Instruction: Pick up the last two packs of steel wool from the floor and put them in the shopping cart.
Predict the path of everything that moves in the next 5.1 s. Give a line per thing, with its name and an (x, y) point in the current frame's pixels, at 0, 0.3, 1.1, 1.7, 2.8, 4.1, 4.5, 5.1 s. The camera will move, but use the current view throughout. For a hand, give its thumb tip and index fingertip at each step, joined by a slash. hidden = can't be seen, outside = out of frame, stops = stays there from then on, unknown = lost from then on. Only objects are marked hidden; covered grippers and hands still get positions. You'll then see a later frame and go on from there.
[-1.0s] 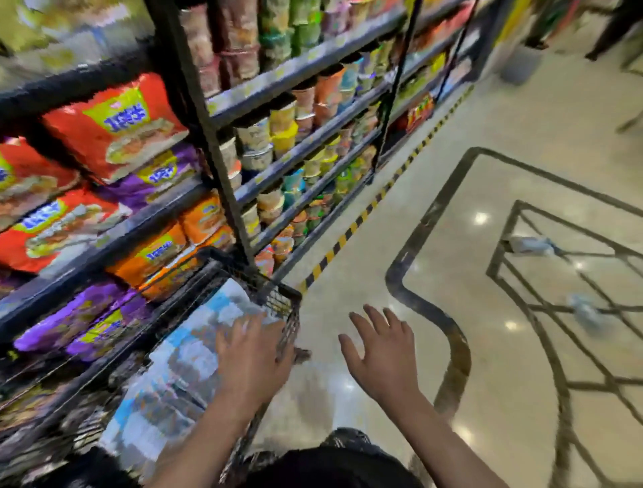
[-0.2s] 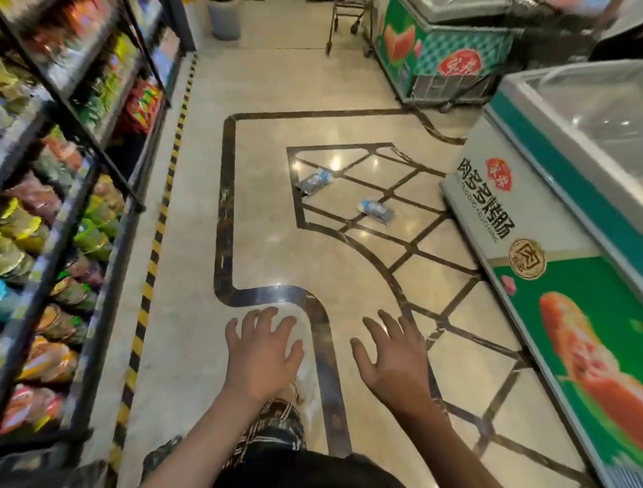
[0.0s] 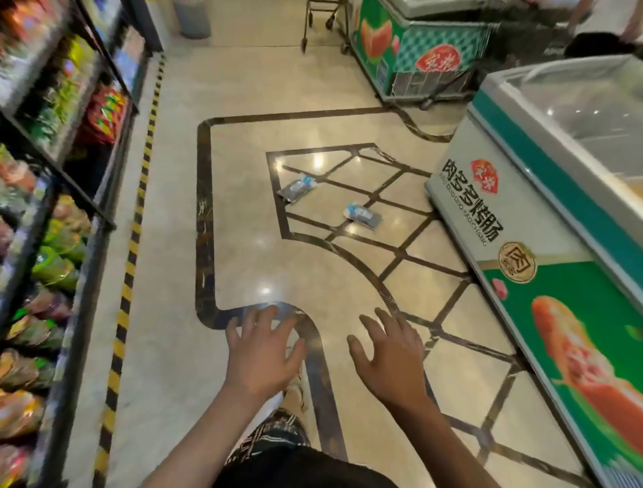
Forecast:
steel wool pack with blue and white label: (297, 188) (297, 188) (297, 188) (297, 188) (305, 188) (321, 56) (364, 64) (470, 116)
steel wool pack with blue and white label: (363, 215) (363, 215) (363, 215) (363, 215) (352, 207) (356, 59) (399, 75) (497, 138)
left hand: (298, 345)/(291, 334) (300, 237)/(294, 230) (322, 121)/(315, 124) (333, 112)/(325, 112) (308, 188)/(304, 189) (322, 55)/(319, 57) (365, 61)/(363, 61) (476, 103)/(474, 111)
right hand: (351, 339)/(360, 323) (346, 230)/(356, 225) (361, 138)/(369, 139) (367, 129)/(371, 130) (350, 205)/(357, 210) (353, 60)/(357, 58) (400, 73)/(404, 75) (504, 131)/(506, 141)

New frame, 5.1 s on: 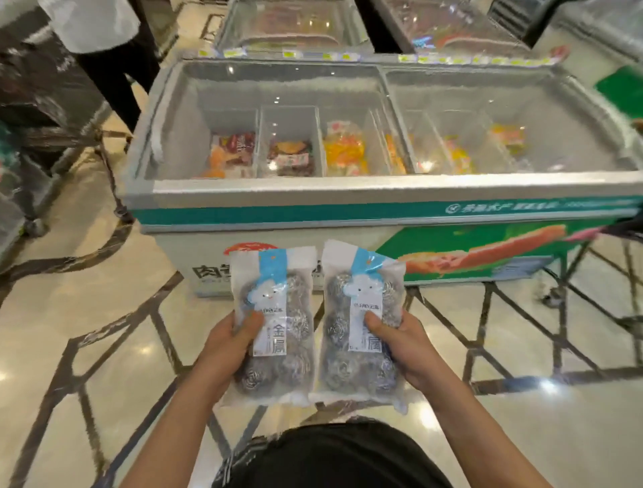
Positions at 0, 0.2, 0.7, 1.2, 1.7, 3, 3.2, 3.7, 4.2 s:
steel wool pack with blue and white label: (273, 326) (339, 301) (511, 304) outside outside hidden hidden hidden hidden
steel wool pack with blue and white label: (363, 325) (430, 328) (586, 383) outside outside hidden hidden hidden hidden
left hand: (261, 312)/(266, 314) (342, 282)/(328, 283) (515, 289)/(512, 292) outside outside unknown
right hand: (365, 318)/(363, 308) (438, 323)/(435, 314) (602, 379)/(601, 372) outside outside unknown

